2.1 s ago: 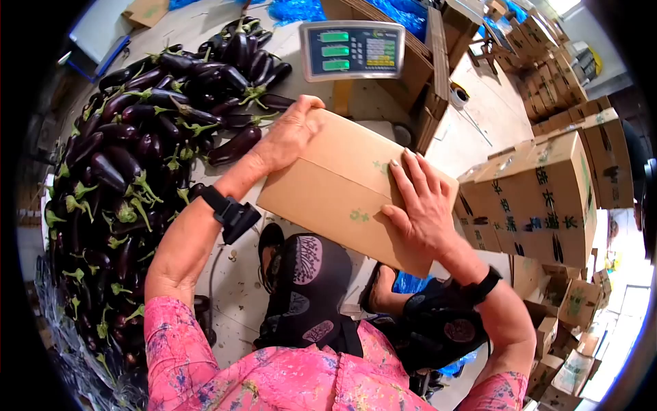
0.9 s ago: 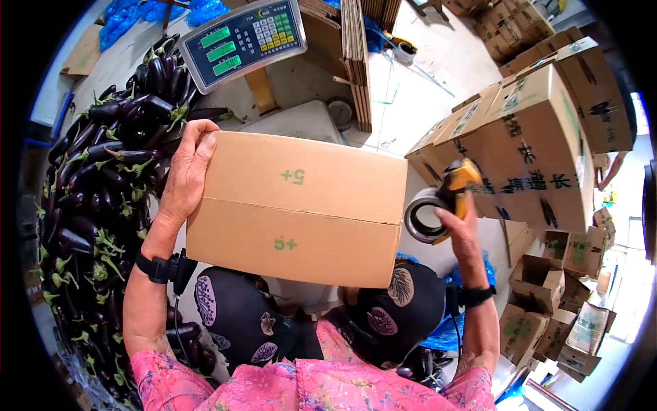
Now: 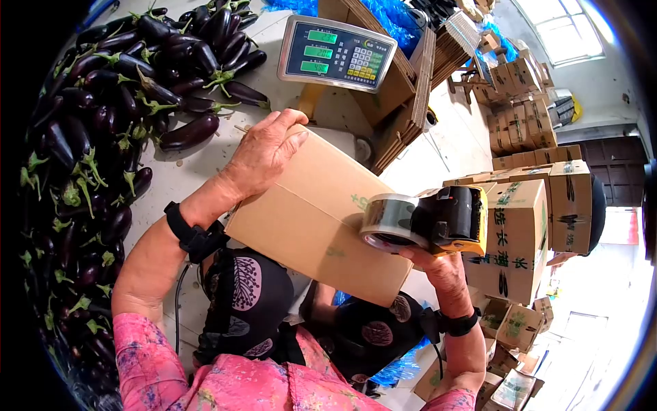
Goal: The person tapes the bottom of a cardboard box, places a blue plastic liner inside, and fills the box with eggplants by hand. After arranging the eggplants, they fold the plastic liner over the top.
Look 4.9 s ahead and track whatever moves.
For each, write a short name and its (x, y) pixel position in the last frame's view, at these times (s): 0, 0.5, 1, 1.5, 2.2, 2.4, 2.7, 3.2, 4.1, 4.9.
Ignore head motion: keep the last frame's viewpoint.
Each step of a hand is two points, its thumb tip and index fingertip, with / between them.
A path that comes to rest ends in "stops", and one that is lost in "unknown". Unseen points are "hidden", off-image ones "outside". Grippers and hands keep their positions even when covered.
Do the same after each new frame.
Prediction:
brown cardboard box: (320, 214) (324, 215) (326, 213) (344, 202) (344, 202) (344, 202) (344, 202) (344, 202) (311, 225) (307, 228)
yellow tape dispenser with tape roll: (429, 221) (442, 223) (451, 251) (450, 275) (457, 299) (460, 302) (459, 305) (429, 337) (385, 215) (398, 226)
left hand: (301, 133)/(300, 120) (302, 132)/(303, 118) (305, 131)/(306, 116) (343, 171)/(348, 134) (428, 292)/(464, 259) (413, 298)/(428, 256) (427, 289)/(420, 264) (387, 309)/(389, 301) (347, 187)/(345, 183) (353, 189)/(348, 189)
right hand: (401, 255)/(411, 210) (440, 253)/(430, 208) (455, 280)/(440, 232) (469, 294)/(439, 259) (460, 323)/(439, 284) (458, 332)/(453, 285) (442, 339)/(440, 300) (397, 340)/(449, 308) (375, 249)/(410, 206) (379, 256)/(416, 214)

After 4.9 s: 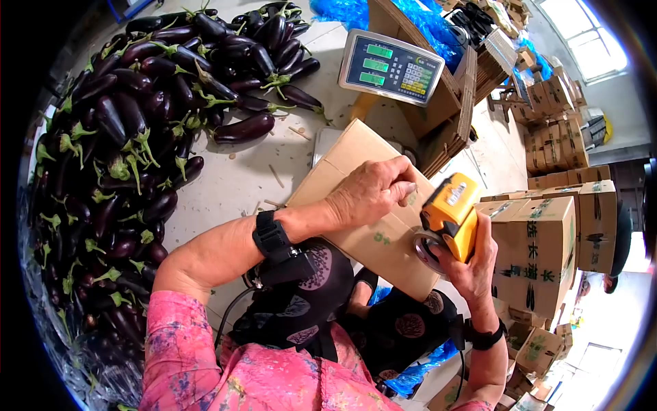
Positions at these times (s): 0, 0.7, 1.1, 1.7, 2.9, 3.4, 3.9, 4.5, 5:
brown cardboard box: (364, 221) (367, 221) (366, 220) (368, 216) (356, 207) (356, 207) (351, 201) (343, 194) (350, 189)
yellow tape dispenser with tape roll: (448, 221) (439, 215) (455, 219) (449, 199) (400, 195) (394, 200) (397, 201) (396, 203) (387, 194)
left hand: (412, 186)/(407, 186) (409, 177)/(407, 178) (420, 188)/(417, 191) (408, 165)/(406, 169) (295, 119)/(294, 125) (269, 120)/(269, 127) (320, 165)/(315, 164) (333, 140)/(336, 126) (369, 133)/(368, 111)
right hand: (429, 247)/(462, 211) (439, 241)/(462, 205) (446, 242)/(473, 210) (434, 224)/(468, 194) (394, 232)/(424, 186) (395, 229)/(419, 196) (392, 228)/(416, 190) (394, 227)/(414, 186) (398, 225)/(416, 189)

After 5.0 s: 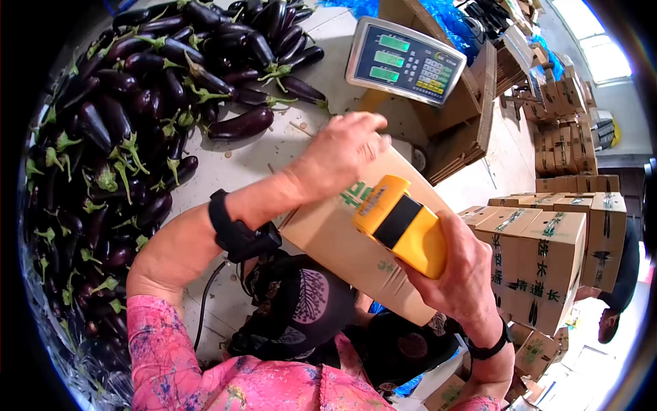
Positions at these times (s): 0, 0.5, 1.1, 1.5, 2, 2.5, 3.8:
brown cardboard box: (359, 226) (422, 256) (450, 269) (459, 272) (459, 275) (465, 270) (375, 227)
yellow tape dispenser with tape roll: (401, 226) (466, 286) (461, 301) (448, 292) (439, 292) (427, 265) hidden
left hand: (383, 149)/(382, 119) (376, 160)/(379, 132) (390, 160)/(391, 128) (395, 161)/(399, 130) (393, 158)/(398, 129) (396, 158)/(397, 129) (290, 196)/(280, 190)
right hand: (411, 262)/(435, 224) (469, 309)/(492, 284) (461, 319)/(481, 297) (439, 304)/(459, 286) (447, 311)/(458, 300) (419, 276)/(435, 266) (442, 233)/(460, 212)

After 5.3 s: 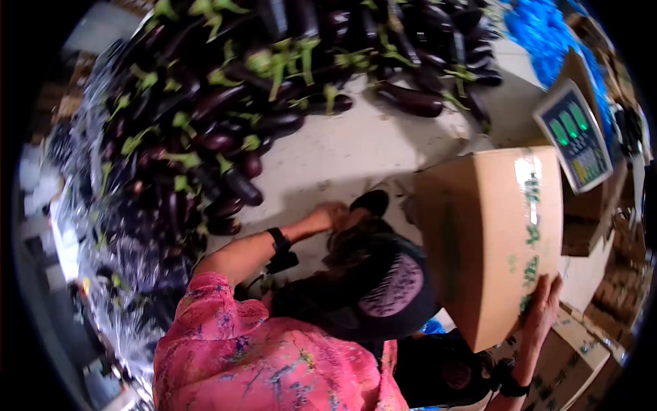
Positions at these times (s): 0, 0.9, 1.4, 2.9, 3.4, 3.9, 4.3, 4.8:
brown cardboard box: (493, 241) (488, 242) (489, 243) (488, 221) (515, 242) (490, 228) (458, 226) (480, 276)
left hand: (347, 214)/(350, 207) (320, 252)/(321, 245) (409, 333)/(482, 292) (454, 66)/(437, 68) (521, 191)/(526, 154) (485, 141)/(484, 139) (459, 157)/(461, 177) (460, 187)/(454, 173)
right hand: (547, 277)/(550, 268) (536, 284)/(535, 270) (521, 289)/(536, 280) (536, 306)/(532, 279) (492, 298)/(529, 286) (531, 283)/(517, 273) (482, 240)/(480, 230) (542, 348)/(533, 344)

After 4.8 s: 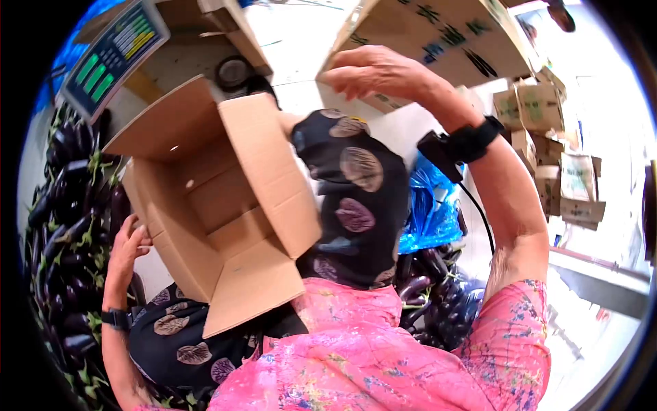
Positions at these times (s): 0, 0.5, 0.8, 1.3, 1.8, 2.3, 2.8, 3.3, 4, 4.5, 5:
blue plastic liner bag: hidden (390, 207) (390, 207) (393, 205) (423, 205) (399, 181) (254, 77) (141, 257) (176, 296) (179, 285) (160, 269)
left hand: (142, 225)/(144, 215) (105, 234)/(103, 218) (120, 238)/(114, 215) (210, 253)/(205, 207) (426, 226)/(431, 207) (337, 135)/(339, 36) (48, 300)/(49, 276) (83, 370)/(87, 365) (98, 364)/(105, 356) (112, 328)/(120, 319) (75, 312)/(80, 303)
right hand: (327, 74)/(332, 84) (402, 223)/(410, 218) (398, 212)/(408, 204) (414, 194)/(412, 195) (450, 231)/(446, 222) (364, 240)/(361, 235) (364, 166)/(354, 134) (184, 146)/(156, 135) (201, 192)/(190, 183) (207, 180)/(206, 168) (208, 161)/(212, 155)

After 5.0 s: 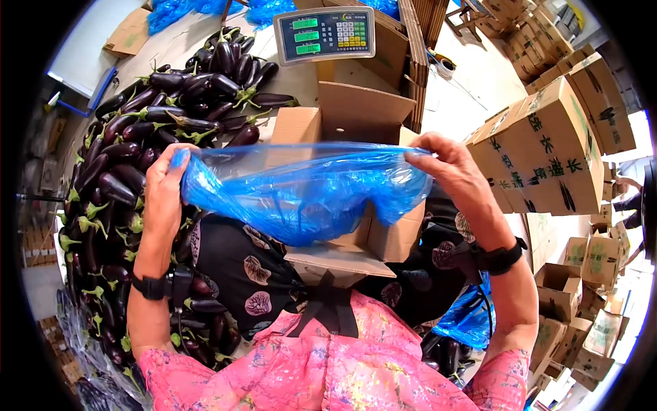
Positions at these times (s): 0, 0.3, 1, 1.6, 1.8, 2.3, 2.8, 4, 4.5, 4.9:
blue plastic liner bag: (308, 193) (321, 174) (334, 227) (371, 218) (388, 203) (374, 202) (359, 196) (359, 145) (360, 146) (342, 129)
left hand: (187, 154)/(198, 156) (202, 142)/(209, 138) (203, 207)/(212, 197) (388, 215)/(387, 207) (389, 200)/(369, 191) (375, 191)/(367, 184) (363, 144)/(362, 143) (260, 74)/(260, 79) (251, 144)/(248, 147) (249, 126)/(245, 115)
right hand: (409, 156)/(406, 156) (413, 134)/(410, 139) (408, 284)/(407, 280) (433, 207)/(438, 197) (406, 257)/(416, 241) (404, 176)/(399, 153) (390, 171)/(381, 161) (457, 94)/(445, 105) (437, 147)/(434, 137) (444, 132)/(429, 122)

